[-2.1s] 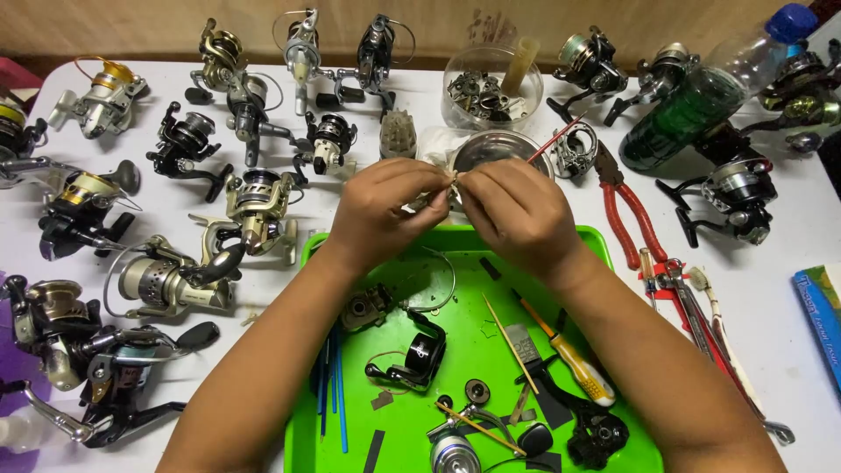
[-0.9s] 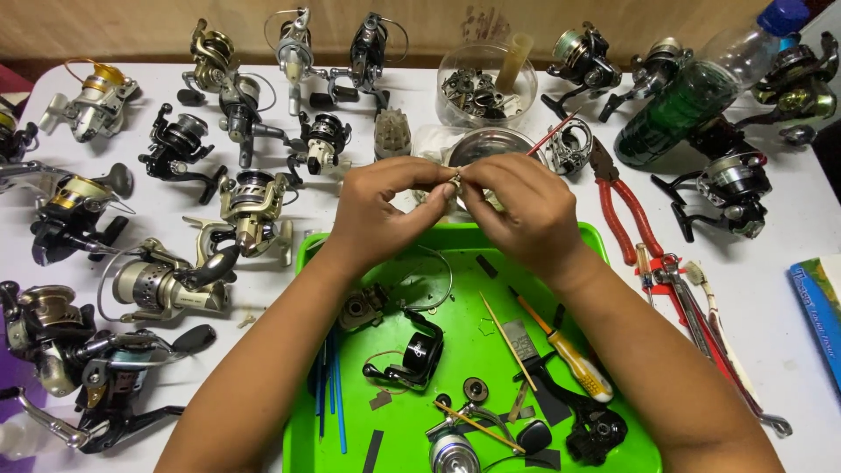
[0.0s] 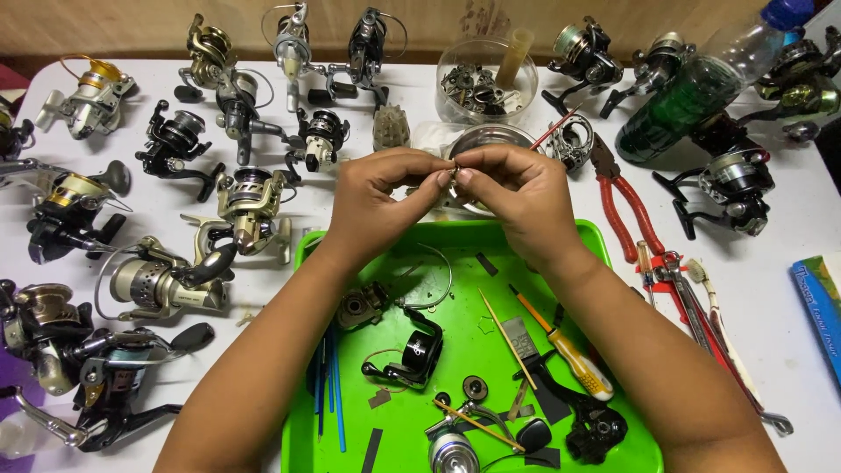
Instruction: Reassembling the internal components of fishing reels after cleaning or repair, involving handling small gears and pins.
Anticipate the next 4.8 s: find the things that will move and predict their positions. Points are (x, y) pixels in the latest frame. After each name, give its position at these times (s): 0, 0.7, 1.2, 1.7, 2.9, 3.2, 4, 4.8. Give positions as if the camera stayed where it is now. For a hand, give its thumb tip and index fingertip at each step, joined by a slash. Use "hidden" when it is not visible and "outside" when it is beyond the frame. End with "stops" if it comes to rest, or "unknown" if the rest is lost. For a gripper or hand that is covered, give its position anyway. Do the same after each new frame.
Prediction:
small silver ring: (455, 172) (464, 162) (565, 182) (557, 274) (460, 349) (453, 349) stops
tiny metal bearing: (449, 171) (441, 165) hidden hidden hidden hidden (467, 186) (463, 202)
left hand: (444, 175)/(448, 165) (440, 169)/(443, 163) (507, 281)/(512, 274) (514, 378)/(530, 358) (389, 258)/(400, 250) (383, 253)/(394, 246) (463, 188)/(475, 176) (458, 203)/(463, 207)
right hand: (459, 173)/(460, 159) (472, 161)/(466, 146) (564, 183)/(579, 168) (541, 284)/(545, 266) (468, 354)/(459, 348) (464, 302)/(465, 300) (485, 194)/(486, 196) (467, 213)/(467, 206)

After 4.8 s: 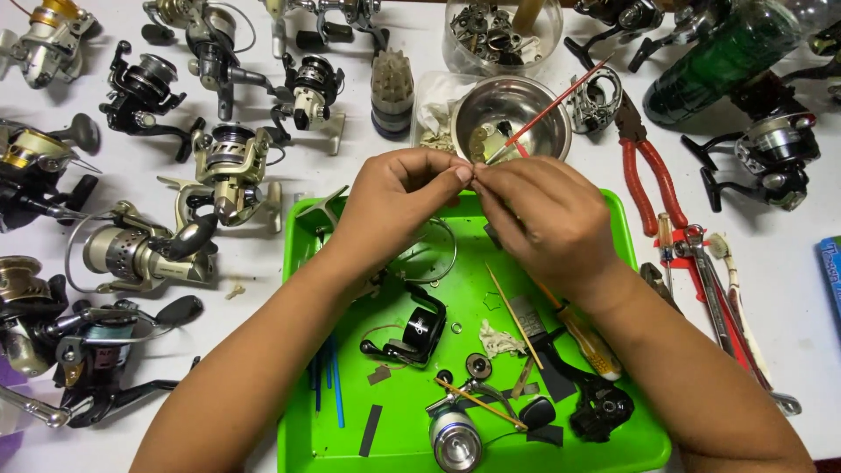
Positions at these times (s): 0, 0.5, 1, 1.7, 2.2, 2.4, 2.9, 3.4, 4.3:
tiny metal bearing: (473, 171) (476, 173) (484, 173) (489, 168) (496, 167) (495, 168) (496, 169) (474, 182) (464, 179)
left hand: (468, 172)/(473, 175) (474, 175)/(478, 172) (471, 176)/(480, 169) (471, 179)/(487, 163) (475, 185)/(493, 163) (474, 186)/(495, 165) (477, 186)/(495, 165) (474, 192)/(481, 184) (462, 179)/(453, 184)
right hand: (478, 184)/(479, 176) (475, 177)/(475, 177) (494, 173)/(487, 170) (496, 170)/(489, 161) (504, 165)/(499, 155) (503, 165)/(500, 157) (500, 167)/(499, 161) (480, 188)/(478, 175) (554, 205)/(516, 152)

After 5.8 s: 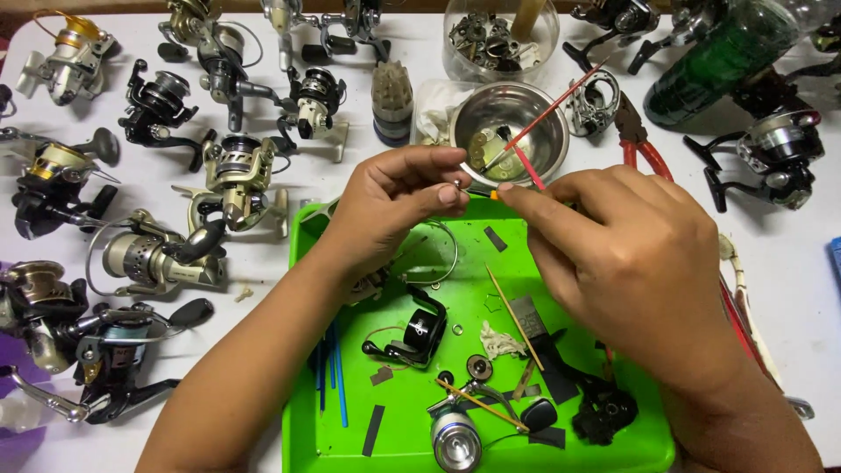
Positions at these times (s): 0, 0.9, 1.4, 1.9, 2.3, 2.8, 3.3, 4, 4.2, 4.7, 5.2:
yellow-handled screwdriver: (539, 205) (496, 201) (532, 210) (525, 215) (555, 264) (536, 287) (556, 311) stops
thin red paintbrush: (547, 114) (547, 114) (547, 114) (547, 114) (547, 114) (547, 114) (547, 114) (547, 114) (547, 114) (540, 116) (524, 100)
tiny metal bearing: (460, 188) (472, 197) (472, 200) (469, 201) (458, 169) (448, 160) (438, 151) (439, 154) (443, 156) (432, 145) (424, 138)
left hand: (453, 196)/(461, 157) (471, 212)/(471, 164) (476, 215)/(467, 157) (473, 212)/(469, 195) (457, 176)/(460, 165) (445, 164)/(448, 155) (438, 156)/(437, 141) (439, 162)/(438, 140) (441, 163)/(439, 145) (431, 155)/(430, 135) (423, 147)/(425, 130)
right hand: (540, 214)/(510, 195) (523, 210)/(499, 197) (499, 217)/(486, 197) (492, 221)/(484, 200) (536, 255)/(523, 216) (543, 291)/(530, 268) (669, 170)/(646, 122) (593, 87)/(583, 78) (666, 51)/(657, 62) (573, 76)/(614, 29) (537, 74)/(560, 68)

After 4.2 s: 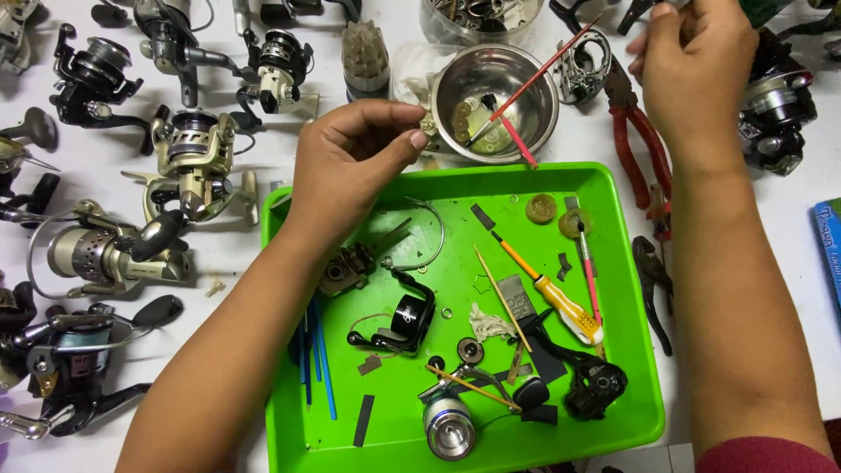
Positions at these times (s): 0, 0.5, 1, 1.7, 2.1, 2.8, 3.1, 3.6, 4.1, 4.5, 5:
thin red paintbrush: (534, 79) (530, 81) (519, 61) (490, 63) (447, 108) (430, 125) (428, 128) (425, 133) (431, 132) (433, 134) (435, 141)
tiny metal bearing: (424, 129) (412, 116) (403, 108) (401, 106) (403, 114) (420, 122) (425, 132) (431, 135) (436, 135) (439, 136) (441, 142)
left hand: (423, 137)/(420, 116) (411, 127)/(410, 105) (402, 119)/(403, 99) (394, 117)/(398, 100) (401, 124)/(396, 104) (419, 140)/(411, 116) (428, 147)/(420, 125) (437, 150)/(428, 129) (436, 152)/(434, 128) stops
right hand: (662, 5)/(652, 18) (562, 36)/outside (525, 33)/(550, 25) (502, 54)/(482, 30) (435, 121)/(415, 88) (425, 134)/(431, 120) (428, 135)/(429, 126) (439, 134)/(430, 123) (445, 140)/(451, 125) (447, 142)/(454, 123) (450, 148)/(471, 119)

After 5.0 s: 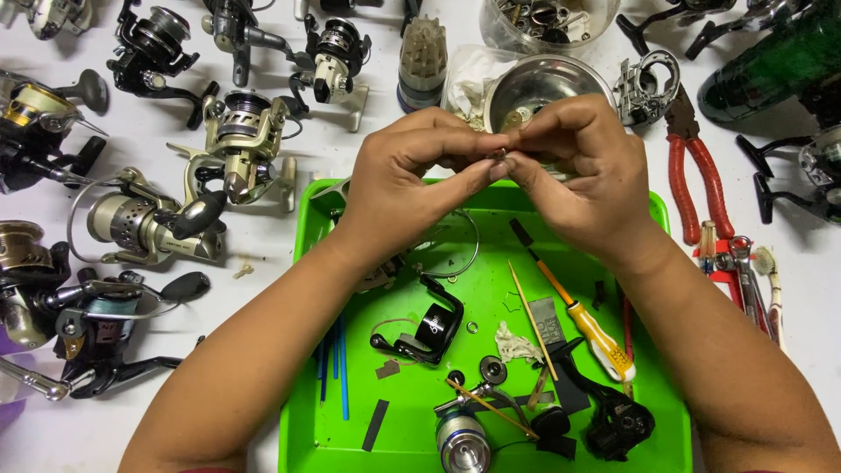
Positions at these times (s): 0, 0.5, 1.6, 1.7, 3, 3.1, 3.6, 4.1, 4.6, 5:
tiny metal bearing: (501, 154) (496, 161) (504, 163) (502, 165) (493, 177) (496, 176) (506, 173) (502, 179) (503, 165) (491, 165)
left hand: (499, 167)/(503, 138) (504, 170)/(506, 138) (499, 172)/(511, 141) (500, 173)/(502, 150) (511, 190)/(506, 159) (504, 187)/(508, 154) (499, 178)/(514, 146) (499, 184)/(509, 158) (499, 171)/(510, 151) (505, 180)/(488, 164)
right hand: (507, 160)/(536, 133) (502, 163)/(535, 144) (508, 171)/(537, 138) (510, 170)/(537, 141) (505, 190)/(525, 151) (502, 190)/(530, 148) (506, 187)/(532, 151) (509, 191)/(526, 158) (511, 170)/(529, 141) (506, 163)/(503, 153)

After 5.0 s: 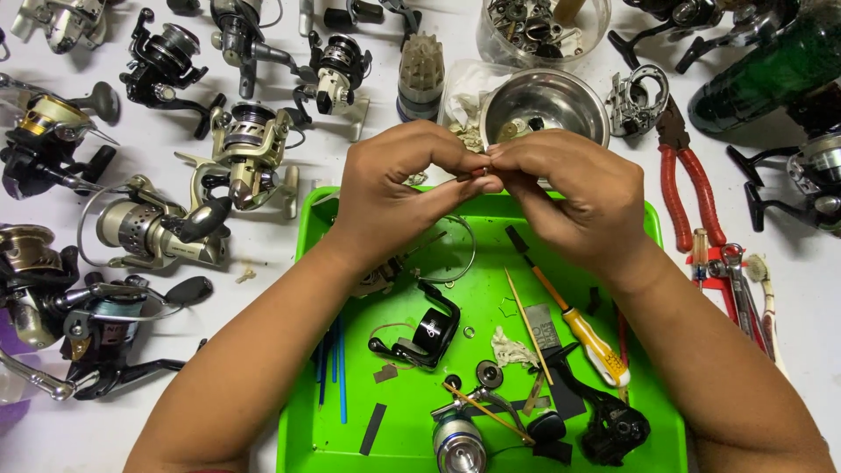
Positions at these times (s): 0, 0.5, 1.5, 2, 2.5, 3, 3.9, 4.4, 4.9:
thin red paintbrush: (484, 172) (484, 174) (492, 173) (496, 175) (496, 175) (495, 177) (488, 156) (492, 151) (504, 131)
tiny metal bearing: (484, 172) (484, 174) (497, 173) (501, 175) (502, 175) (502, 176) (495, 155) (497, 149) (489, 129)
left hand: (497, 186)/(480, 172) (496, 187)/(481, 172) (497, 185)/(491, 163) (497, 185)/(497, 160) (496, 184)/(502, 153) (494, 181)/(509, 147) (509, 176)/(513, 131) (507, 168)/(508, 132) (496, 146)/(491, 121)
right hand: (498, 171)/(495, 161) (500, 169)/(487, 160) (507, 171)/(500, 169) (508, 174)/(502, 174) (510, 172)/(508, 175) (519, 170)/(505, 173) (498, 161)/(503, 161) (505, 155)/(505, 152) (513, 134)/(516, 124)

